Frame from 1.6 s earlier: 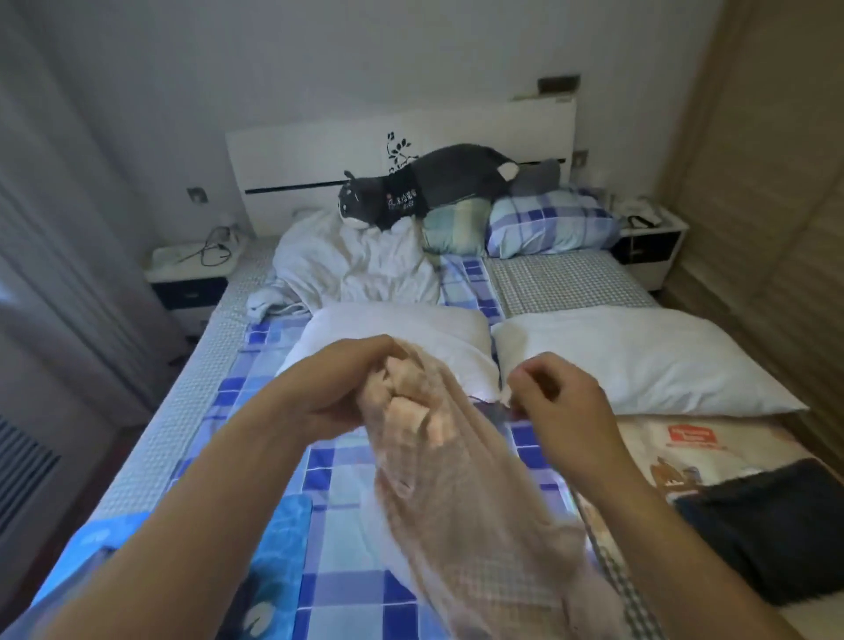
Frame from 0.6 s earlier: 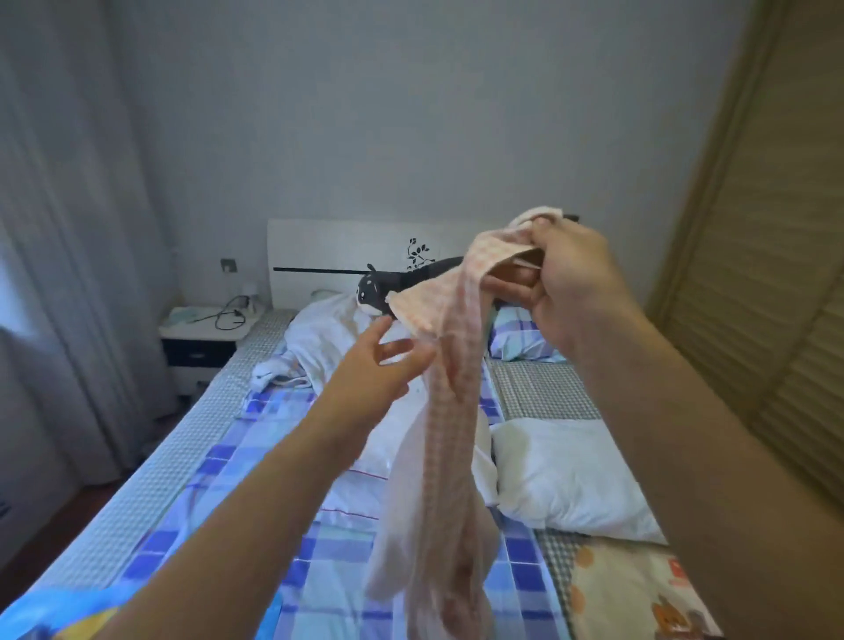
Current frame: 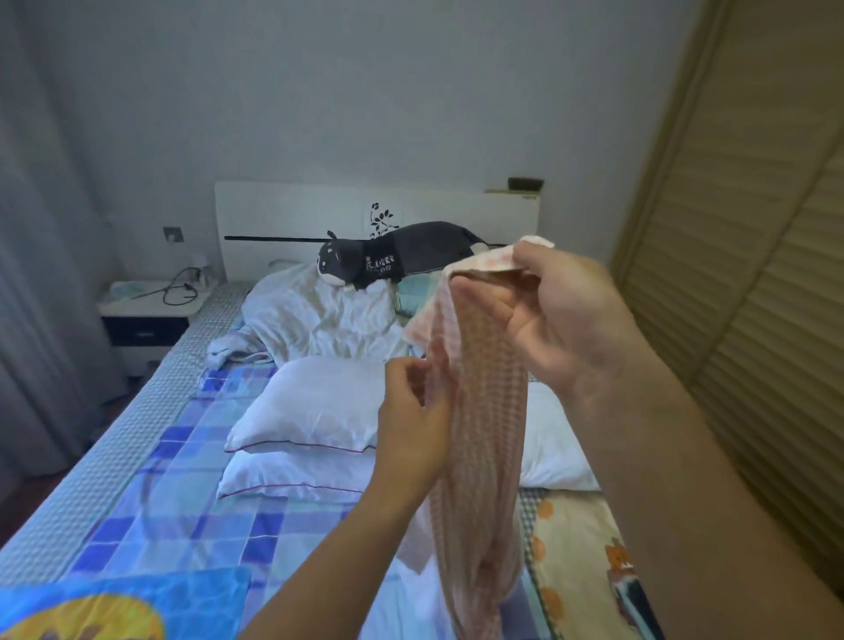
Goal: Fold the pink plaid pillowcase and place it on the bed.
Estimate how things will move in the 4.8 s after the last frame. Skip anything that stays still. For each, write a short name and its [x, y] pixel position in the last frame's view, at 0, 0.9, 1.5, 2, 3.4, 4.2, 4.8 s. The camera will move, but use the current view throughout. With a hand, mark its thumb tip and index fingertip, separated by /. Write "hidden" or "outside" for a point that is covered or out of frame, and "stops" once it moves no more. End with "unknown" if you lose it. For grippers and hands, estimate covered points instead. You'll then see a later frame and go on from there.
pink plaid pillowcase: [481, 429] [440, 468] [447, 431] [438, 431] [357, 552] [312, 470] [305, 528]
left hand: [450, 369]/[436, 370] [383, 392]/[331, 410] [296, 358]/[282, 372] [420, 457]/[393, 420] [302, 416]/[305, 430] [318, 345]/[329, 360] [242, 385]/[234, 386]
right hand: [508, 252]/[494, 257] [575, 288]/[570, 285] [653, 322]/[648, 317] [468, 312]/[467, 347] [393, 451]/[401, 489] [361, 579]/[365, 556] [381, 499]/[397, 492]

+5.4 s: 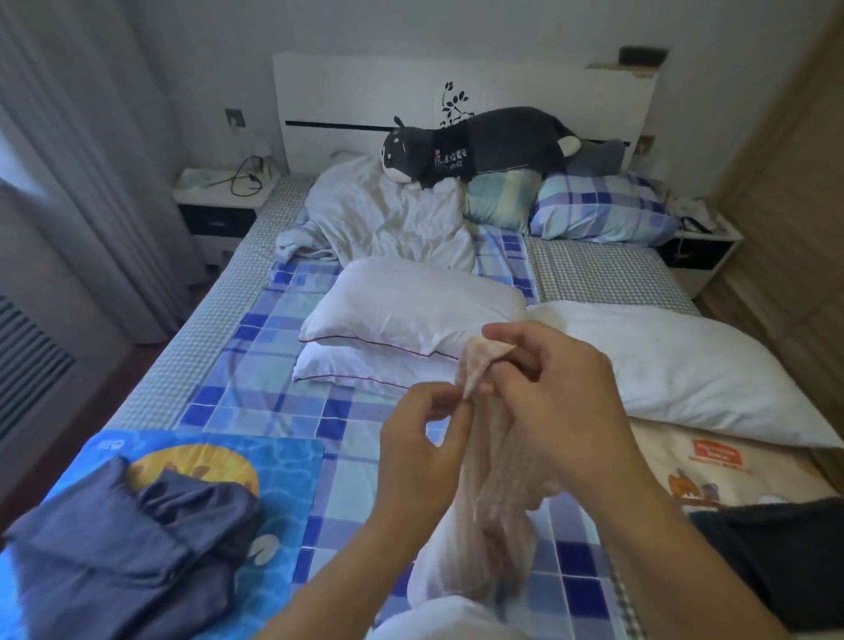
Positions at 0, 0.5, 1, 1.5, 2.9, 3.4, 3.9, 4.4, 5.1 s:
pink plaid pillowcase: [485, 482] [521, 474] [488, 413] [502, 393] [529, 387] [550, 398] [539, 408] [486, 347] [414, 506]
left hand: [467, 401]/[468, 396] [508, 353]/[521, 359] [458, 368]/[435, 370] [405, 303]/[401, 315] [480, 384]/[453, 396] [425, 348]/[424, 371] [405, 352]/[388, 376] [328, 231]/[307, 249] [302, 590]/[312, 591]
right hand: [498, 362]/[477, 328] [540, 326]/[553, 344] [662, 258]/[660, 296] [622, 289]/[618, 316] [566, 219]/[559, 265] [685, 238]/[657, 266] [695, 234]/[662, 253] [718, 145]/[677, 179] [512, 584]/[525, 585]

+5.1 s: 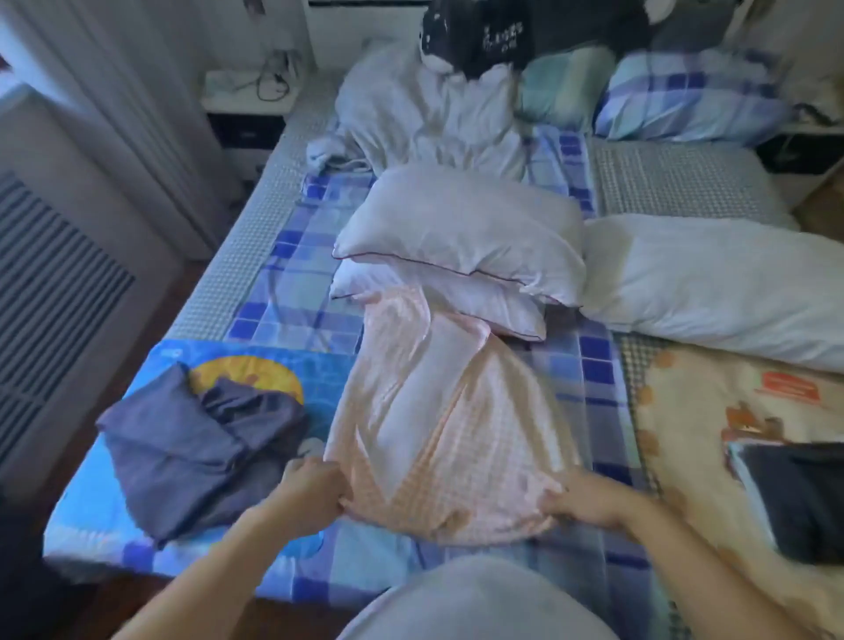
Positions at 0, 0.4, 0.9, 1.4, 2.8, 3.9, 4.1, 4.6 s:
pink plaid pillowcase: [448, 429] [449, 457] [452, 422] [450, 417] [542, 478] [542, 453] [532, 461] [540, 495]
left hand: [341, 495]/[350, 496] [333, 595]/[360, 579] [390, 501]/[423, 487] [381, 492]/[413, 484] [435, 421]/[427, 423] [530, 370]/[537, 371] [548, 381]/[538, 371] [510, 298]/[533, 301]
right hand: [546, 507]/[560, 510] [612, 597]/[596, 582] [446, 509]/[424, 493] [436, 500]/[443, 536] [492, 503]/[483, 511] [536, 374]/[530, 362] [543, 389]/[545, 399] [579, 414]/[591, 433]

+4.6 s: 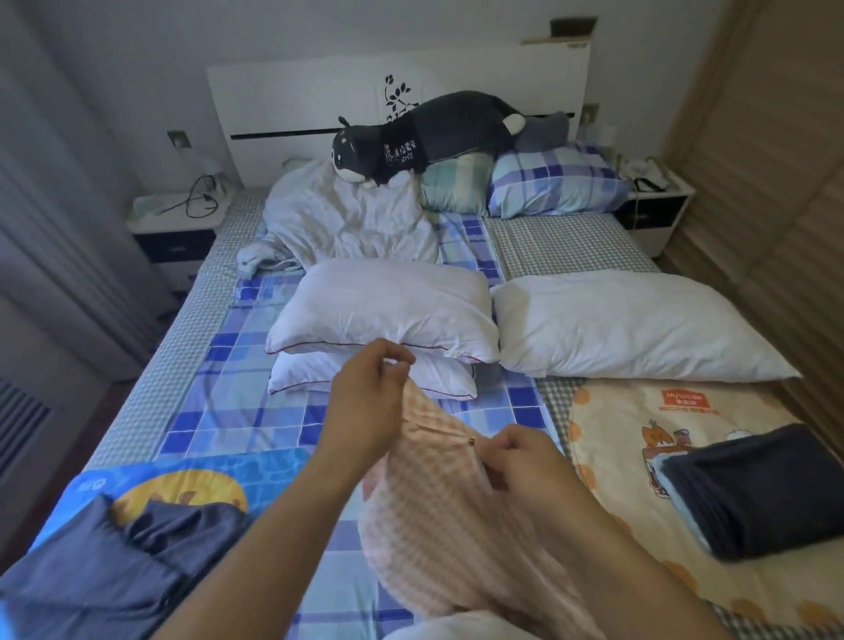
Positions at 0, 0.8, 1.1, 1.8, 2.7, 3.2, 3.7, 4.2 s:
pink plaid pillowcase: [448, 528] [449, 521] [453, 501] [462, 548] [464, 552] [464, 495] [436, 473] [342, 600]
left hand: [399, 361]/[415, 360] [407, 399]/[422, 395] [428, 424]/[420, 393] [446, 466]/[443, 482] [449, 444]/[442, 460] [398, 384]/[385, 388] [254, 338]/[258, 340] [316, 508]/[326, 501]
right hand: [475, 449]/[484, 462] [458, 438]/[461, 456] [461, 437]/[460, 455] [458, 463]/[461, 480] [470, 459]/[477, 484] [576, 468]/[574, 483] [609, 524]/[608, 538] [298, 489]/[312, 506]

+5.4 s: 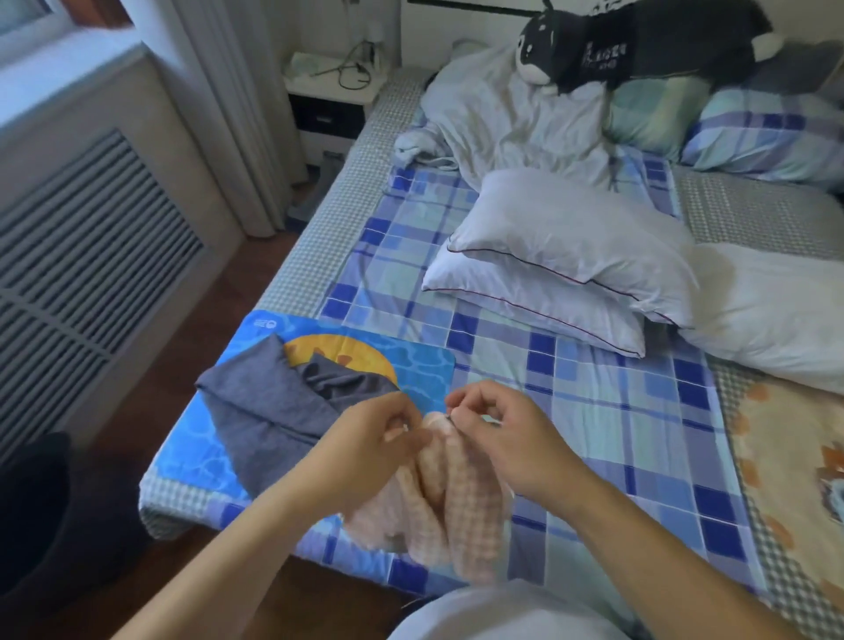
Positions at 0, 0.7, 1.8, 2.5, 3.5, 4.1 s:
pink plaid pillowcase: [442, 508] [415, 501] [510, 559] [517, 553] [443, 438] [221, 389]
left hand: [431, 426]/[414, 436] [426, 419]/[431, 436] [508, 478]/[488, 465] [521, 481]/[532, 494] [275, 470]/[272, 479] [215, 332]/[218, 317]
right hand: [454, 412]/[456, 423] [469, 434]/[467, 433] [515, 466]/[519, 476] [529, 492]/[530, 496] [612, 316]/[594, 300] [365, 391]/[342, 362]

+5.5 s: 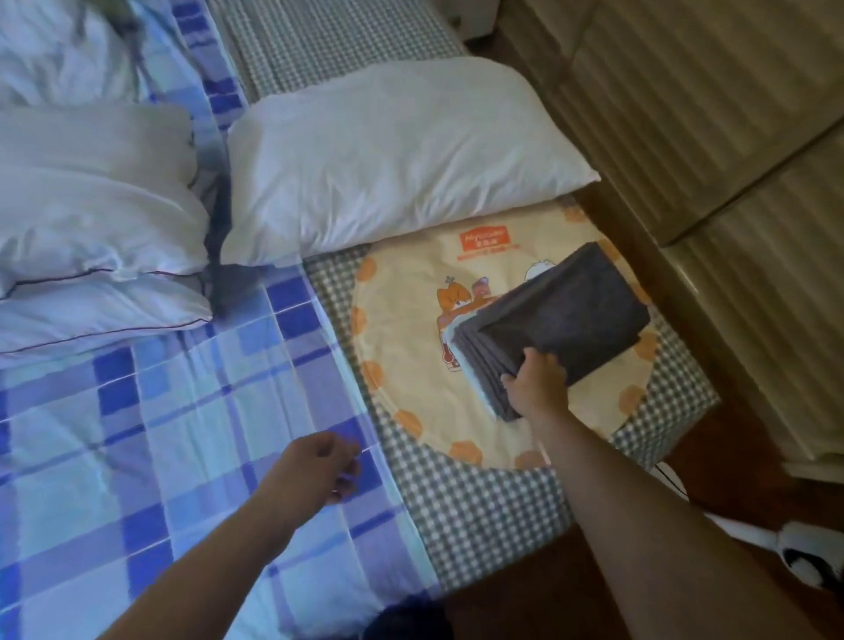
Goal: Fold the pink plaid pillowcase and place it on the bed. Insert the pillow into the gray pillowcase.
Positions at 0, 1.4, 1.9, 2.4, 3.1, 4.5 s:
gray pillowcase: [557, 323] hidden outside [49, 618] outside hidden
right hand: [505, 375]/[523, 358] outside outside [348, 529]/[308, 517] outside unknown

